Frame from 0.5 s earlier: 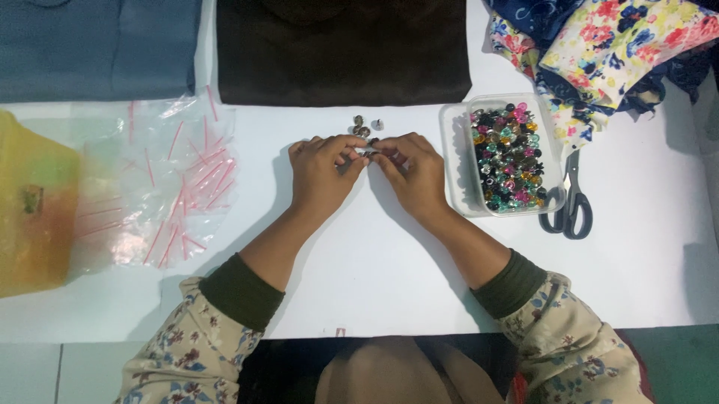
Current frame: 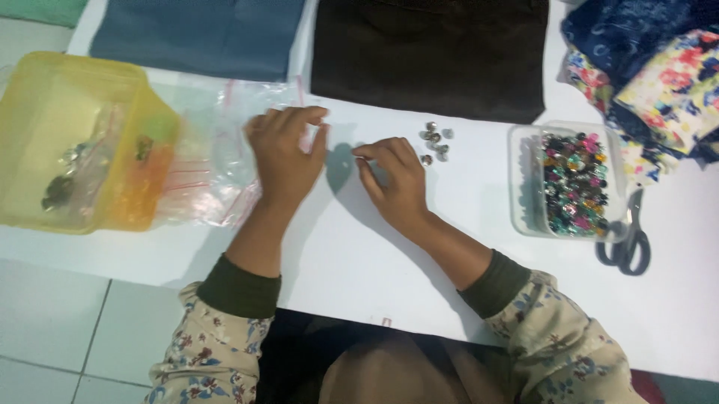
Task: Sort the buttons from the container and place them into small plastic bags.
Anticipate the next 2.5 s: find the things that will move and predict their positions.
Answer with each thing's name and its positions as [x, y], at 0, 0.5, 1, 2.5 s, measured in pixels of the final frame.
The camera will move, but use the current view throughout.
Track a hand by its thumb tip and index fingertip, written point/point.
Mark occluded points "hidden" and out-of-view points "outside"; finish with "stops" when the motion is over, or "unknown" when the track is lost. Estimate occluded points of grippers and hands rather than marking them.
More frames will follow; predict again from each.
small clear zip bag: hidden [265, 130] [289, 145] [420, 172]
left hand: [323, 129]/[327, 115] [254, 136]/[254, 117] [279, 123]/[283, 118] [419, 164]/[413, 167]
right hand: [360, 157]/[352, 152] [279, 130]/[262, 110] [295, 124]/[290, 124] [427, 166]/[426, 163]

